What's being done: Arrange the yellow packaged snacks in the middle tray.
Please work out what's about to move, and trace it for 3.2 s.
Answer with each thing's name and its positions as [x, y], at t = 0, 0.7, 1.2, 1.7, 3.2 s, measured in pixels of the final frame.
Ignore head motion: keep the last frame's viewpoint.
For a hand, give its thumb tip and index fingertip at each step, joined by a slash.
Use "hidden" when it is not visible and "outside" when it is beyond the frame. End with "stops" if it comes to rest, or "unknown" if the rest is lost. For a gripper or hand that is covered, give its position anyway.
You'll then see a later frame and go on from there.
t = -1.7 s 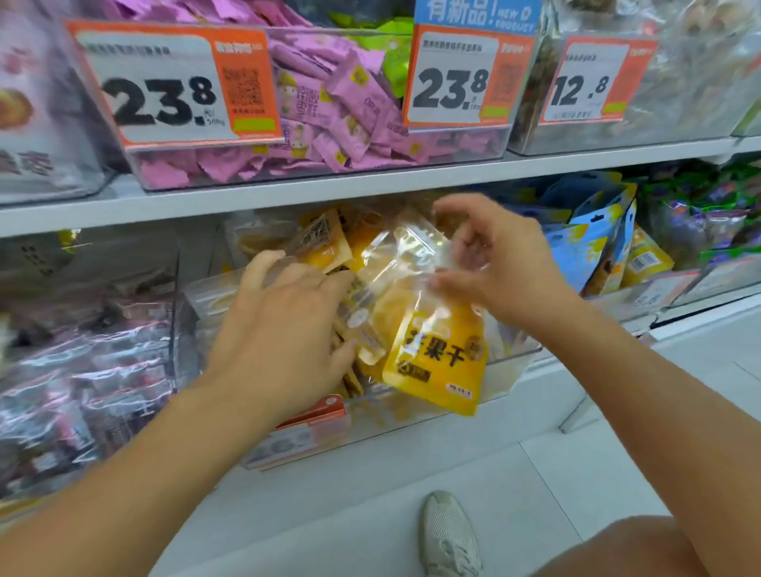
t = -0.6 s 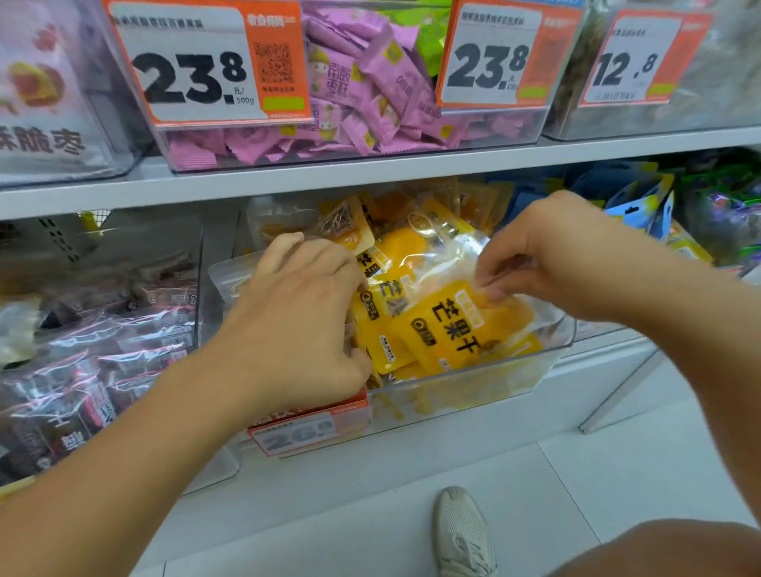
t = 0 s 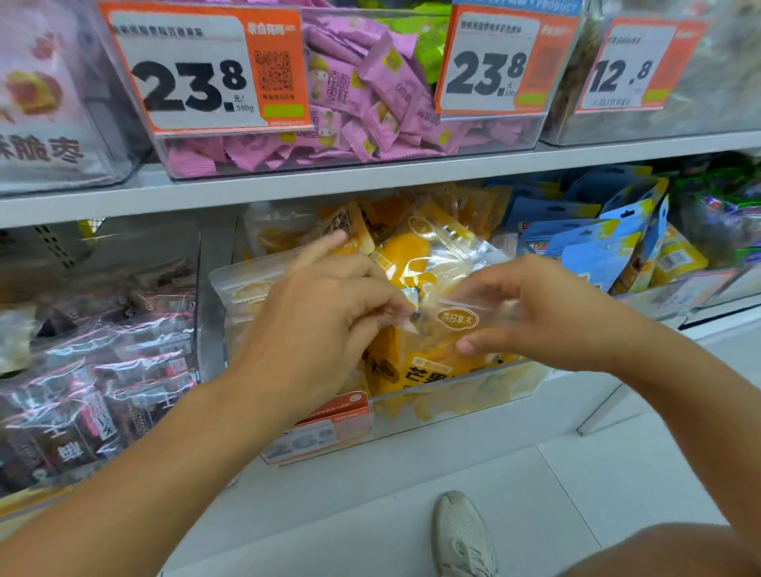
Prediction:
yellow dried mango pouch: [442, 345] [433, 357] [440, 356] [431, 365] [408, 364]
yellow dried mango pouch: hidden [454, 285] [464, 287] [444, 305] hidden
left hand: [401, 308]/[408, 310] [426, 332]/[366, 333] [429, 339]/[421, 356] [414, 356]/[399, 372] [317, 352]/[293, 342]
right hand: [455, 350]/[445, 310] [484, 309]/[514, 301] [479, 261]/[473, 249] [426, 295]/[428, 295] [304, 274]/[292, 270]

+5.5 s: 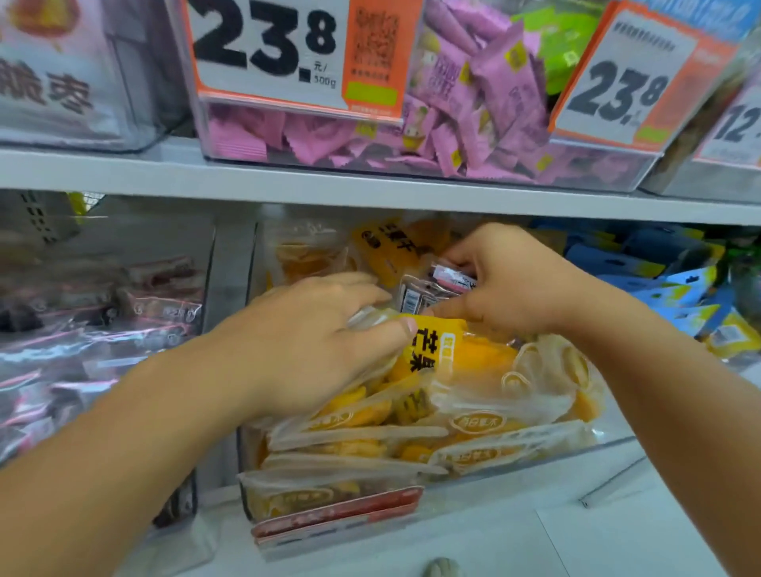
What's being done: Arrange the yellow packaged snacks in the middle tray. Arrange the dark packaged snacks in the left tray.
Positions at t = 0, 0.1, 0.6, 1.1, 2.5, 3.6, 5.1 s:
dark dried fruit packets: [430, 289] [439, 281] [444, 257] outside [104, 450] [126, 493] [126, 493]
yellow dried mango pouch: hidden hidden hidden outside outside [4, 322] outside
left hand: [418, 316]/[402, 297] [417, 316]/[403, 303] [420, 310]/[419, 259] outside outside outside outside
right hand: [422, 312]/[451, 297] [424, 307]/[459, 290] [447, 270]/[458, 198] outside [101, 492]/[100, 439] [124, 330]/[100, 301] outside

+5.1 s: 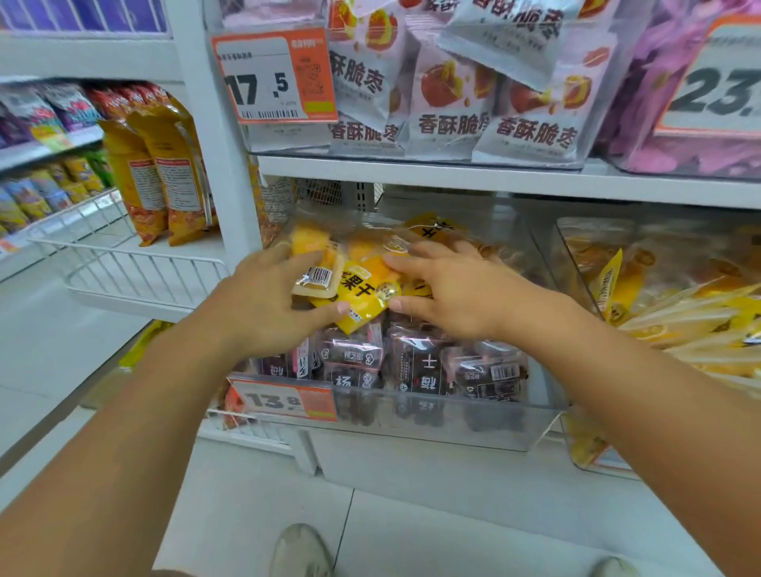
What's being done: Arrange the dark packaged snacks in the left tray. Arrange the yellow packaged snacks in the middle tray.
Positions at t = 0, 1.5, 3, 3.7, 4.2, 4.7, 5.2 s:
yellow dried mango pouch: [357, 283] [387, 274] stops
yellow dried mango pouch: [434, 244] [465, 276] stops
small dark dried fruit packet: hidden hidden [628, 332] [649, 330] [667, 327] [739, 280] outside
left hand: [356, 300]/[325, 248] [698, 268]/[658, 307] [702, 270]/[619, 255] [640, 267]/[605, 240] [630, 256]/[591, 246] [619, 252]/[573, 271] [623, 320]/[652, 313]
right hand: [388, 300]/[382, 253] [695, 320]/[709, 311] [663, 337]/[615, 308] [639, 338]/[617, 350] [683, 326]/[678, 318] outside outside

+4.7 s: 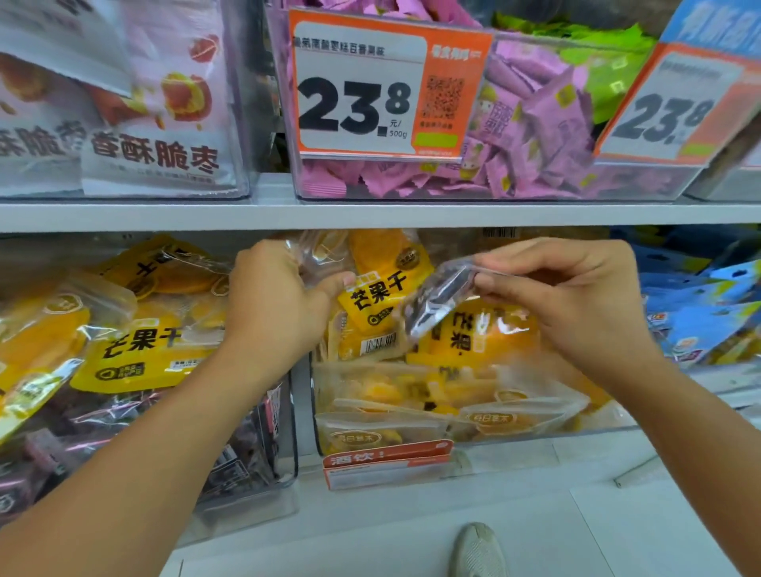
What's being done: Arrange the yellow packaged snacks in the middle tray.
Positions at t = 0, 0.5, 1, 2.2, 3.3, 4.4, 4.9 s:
small dark dried fruit packet: [440, 297] [502, 316] [494, 292] hidden [462, 331] stops
yellow dried mango pouch: hidden hidden hidden hidden [359, 295] [362, 295] [373, 287]
left hand: [354, 271]/[305, 303] [353, 354]/[370, 346] [385, 395]/[390, 324] [386, 377]/[385, 345] [368, 330]/[368, 332] [344, 326]/[349, 302] [342, 302]/[355, 300]
right hand: [481, 285]/[482, 267] [545, 276]/[540, 271] [523, 283]/[522, 289] [366, 318]/[380, 337] [396, 324]/[347, 299] [384, 323]/[358, 296] [446, 292]/[396, 287]

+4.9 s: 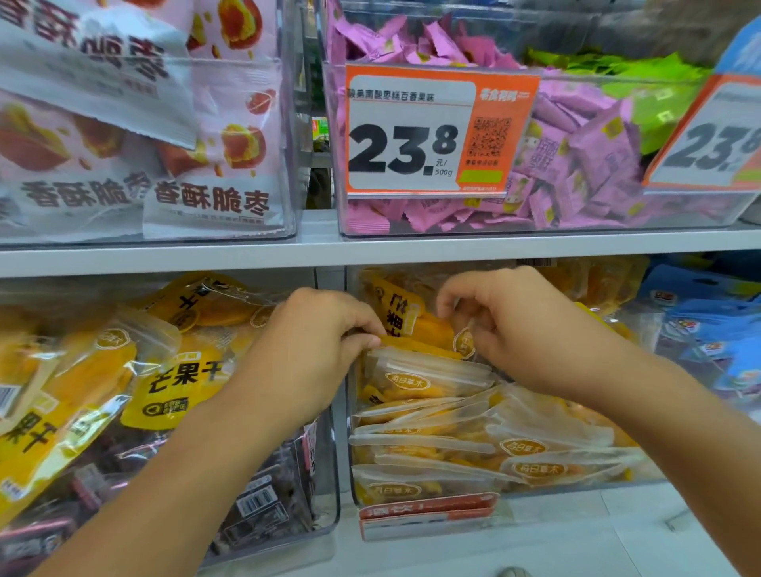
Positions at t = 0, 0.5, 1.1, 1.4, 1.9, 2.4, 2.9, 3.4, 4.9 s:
yellow dried mango pouch: [410, 319] [364, 322] [423, 319] [423, 352] [423, 358] [417, 358] [414, 365] stops
yellow dried mango pouch: hidden hidden hidden hidden [379, 327] [361, 322] [376, 309] [344, 311] [409, 338]
left hand: [379, 335]/[392, 333] [303, 308]/[313, 309] [374, 328]/[348, 292] [400, 333]/[403, 355] [370, 323]/[367, 282] [352, 293]/[358, 287] [363, 310]/[372, 310] [340, 288]/[342, 301] [404, 328]/[406, 335]
right hand: [485, 323]/[434, 319] [448, 333]/[421, 323] [495, 314]/[479, 301] [442, 347]/[422, 315] [446, 356]/[414, 356] [442, 360]/[410, 352] [411, 345]/[381, 329] [412, 314]/[396, 363] [428, 339]/[410, 348]

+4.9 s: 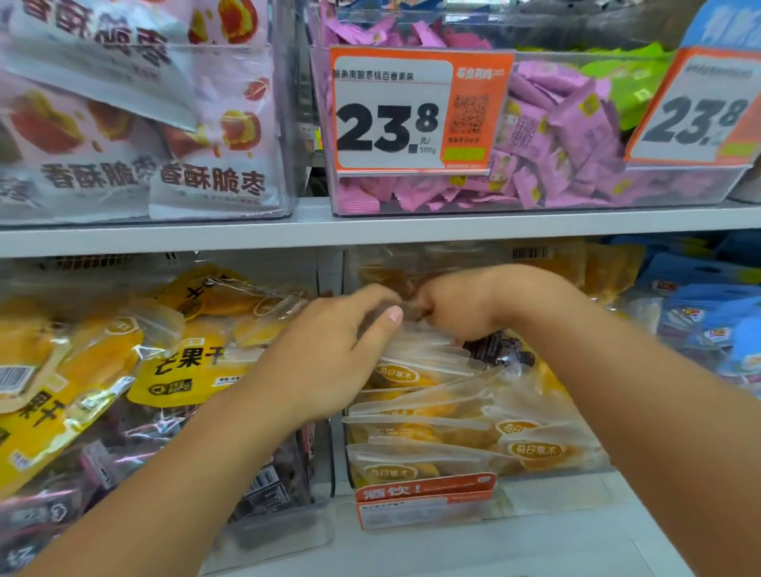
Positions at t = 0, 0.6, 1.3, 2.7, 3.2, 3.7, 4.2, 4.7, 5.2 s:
yellow dried mango pouch: [407, 324] [427, 337] [422, 347] [398, 341] stops
yellow dried mango pouch: hidden [423, 287] [407, 301] [418, 307] [416, 309] [429, 309] [405, 320] [399, 330] [399, 330]
yellow dried mango pouch: hidden hidden hidden hidden [378, 285] [381, 293] [386, 290] [403, 297] [391, 313]
left hand: [399, 309]/[403, 318] [419, 318]/[364, 360] [414, 325]/[409, 342] [414, 292]/[405, 320] [359, 282]/[375, 281] [355, 275]/[369, 277] [356, 286]/[367, 280] [355, 291]/[362, 278] [377, 292]/[386, 277]
right hand: [426, 327]/[409, 336] [444, 319]/[472, 317] [423, 332]/[430, 305] [446, 305]/[428, 284] [445, 283]/[452, 300] [451, 295]/[453, 279] [433, 302]/[415, 289] [446, 300]/[461, 303] [398, 304]/[398, 307]

